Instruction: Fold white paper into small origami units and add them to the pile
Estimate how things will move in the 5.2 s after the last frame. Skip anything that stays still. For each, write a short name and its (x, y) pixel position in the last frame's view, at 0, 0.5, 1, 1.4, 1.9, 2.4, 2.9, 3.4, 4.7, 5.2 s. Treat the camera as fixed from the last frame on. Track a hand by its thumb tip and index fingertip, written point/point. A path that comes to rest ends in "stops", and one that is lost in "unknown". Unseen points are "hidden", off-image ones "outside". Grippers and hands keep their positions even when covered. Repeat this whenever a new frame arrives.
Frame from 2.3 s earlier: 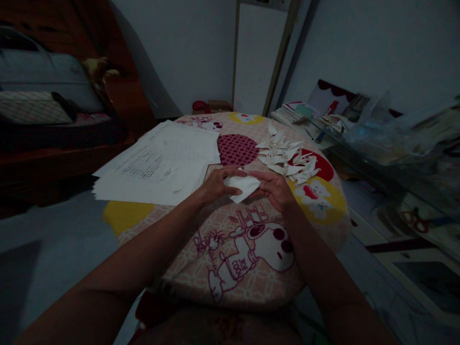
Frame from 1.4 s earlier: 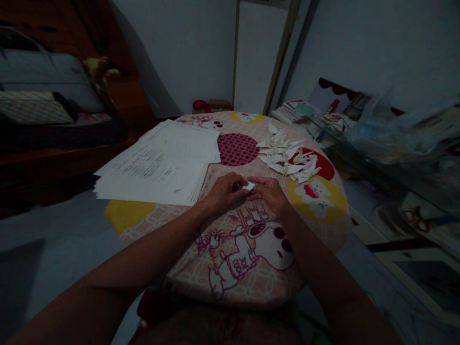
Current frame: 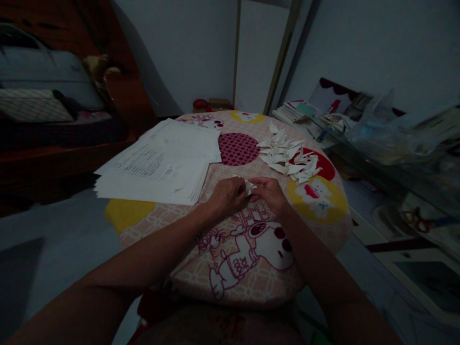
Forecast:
folded white origami paper: (249, 188) (247, 189) (239, 190) (238, 190) (236, 190) (233, 186) (228, 186) (229, 188) (227, 191) (225, 190)
left hand: (246, 193)/(244, 195) (242, 190)/(241, 191) (235, 183)/(233, 188) (227, 195)/(231, 189) (227, 192)/(228, 191) (231, 182)/(222, 189) (219, 183)/(220, 181) (217, 182)/(216, 184) (218, 186)/(225, 184) (212, 186)/(216, 184)
right hand: (249, 191)/(248, 182) (251, 189)/(251, 187) (239, 195)/(235, 189) (239, 196)/(238, 182) (234, 197)/(232, 189) (231, 197)/(231, 188) (234, 191)/(230, 194) (233, 197)/(232, 198) (235, 198)/(227, 186) (237, 198)/(231, 194)

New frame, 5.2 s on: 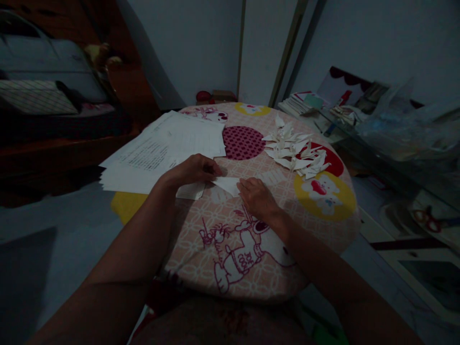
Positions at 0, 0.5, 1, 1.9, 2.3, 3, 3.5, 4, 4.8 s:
folded white origami paper: (229, 185) (229, 185) (229, 185) (229, 184) (227, 184) (234, 187) (236, 186) (240, 170) (244, 189)
left hand: (216, 181)/(221, 179) (210, 181)/(214, 179) (208, 180)/(214, 181) (208, 179)/(213, 180) (217, 173)/(222, 172) (223, 187)/(230, 181) (215, 183)/(226, 181) (229, 173)/(232, 165) (240, 188)/(237, 185)
right hand: (241, 193)/(235, 189) (238, 199)/(233, 190) (231, 213)/(234, 189) (229, 215)/(229, 192) (224, 212)/(228, 188) (234, 214)/(239, 189) (249, 193)/(248, 185) (248, 182)/(251, 181) (250, 189)/(256, 194)

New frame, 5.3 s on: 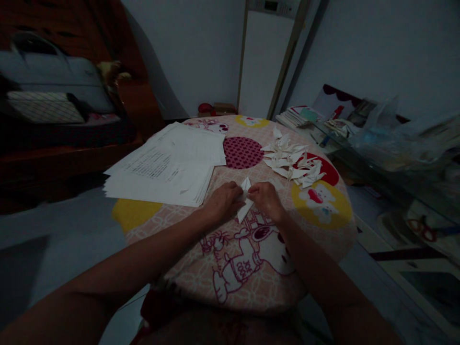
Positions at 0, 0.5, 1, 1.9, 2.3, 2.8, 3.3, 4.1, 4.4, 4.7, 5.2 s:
left hand: (241, 201)/(241, 198) (241, 209)/(250, 203) (240, 210)/(251, 206) (238, 211)/(248, 206) (239, 210)/(248, 206) (237, 210)/(248, 205) (238, 211)/(247, 205) (238, 211)/(249, 204) stops
right hand: (249, 196)/(246, 194) (248, 182)/(248, 187) (243, 183)/(244, 188) unknown

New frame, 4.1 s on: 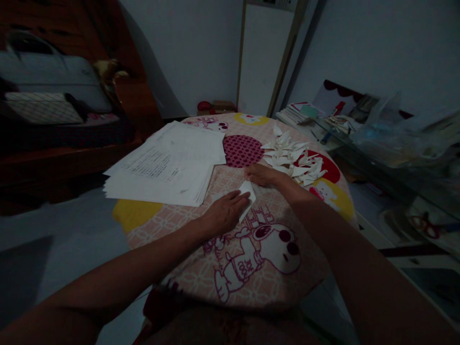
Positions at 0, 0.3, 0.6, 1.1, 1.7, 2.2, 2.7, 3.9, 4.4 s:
folded white origami paper: (248, 195) (248, 195) (248, 194) (248, 193) (248, 194) (247, 195) (245, 197) (258, 195) (254, 198)
right hand: (249, 179)/(250, 182) (252, 179)/(248, 181) (252, 180)/(249, 182) (252, 180)/(250, 179) (250, 180)/(251, 177) (247, 180)/(248, 176) (251, 190)/(254, 195) (251, 195)/(251, 191) (255, 188)/(248, 186)

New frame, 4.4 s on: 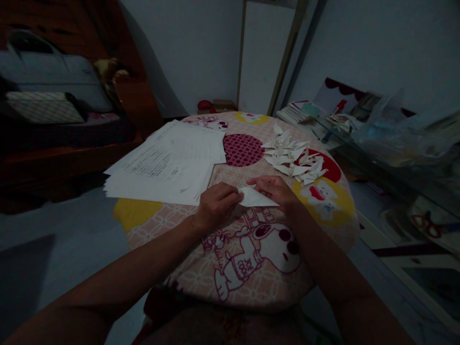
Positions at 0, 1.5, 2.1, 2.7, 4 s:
folded white origami paper: (254, 197) (248, 206) (252, 200) stops
left hand: (241, 199)/(240, 202) (235, 211)/(250, 211) (245, 217)/(250, 209) (249, 211)/(252, 203) (251, 211)/(254, 213)
right hand: (255, 187)/(248, 185) (249, 218)/(247, 215) (261, 208)/(254, 211) (266, 205)/(257, 204) (263, 208)/(263, 212)

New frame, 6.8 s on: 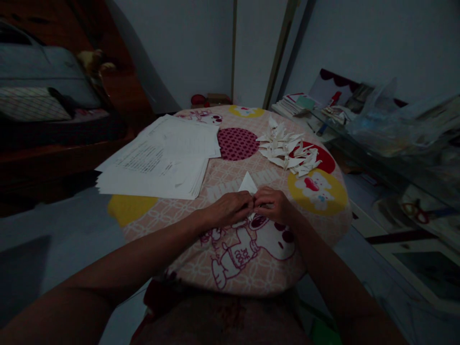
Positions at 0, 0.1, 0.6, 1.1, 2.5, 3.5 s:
left hand: (253, 210)/(250, 213) (252, 209)/(250, 212) (249, 207)/(249, 204) (238, 199)/(244, 196) (240, 189)/(238, 189) (240, 189)/(242, 172)
right hand: (253, 209)/(256, 213) (252, 212)/(255, 215) (255, 204)/(255, 208) (257, 201)/(251, 195) (256, 190)/(258, 194) (249, 187)/(254, 172)

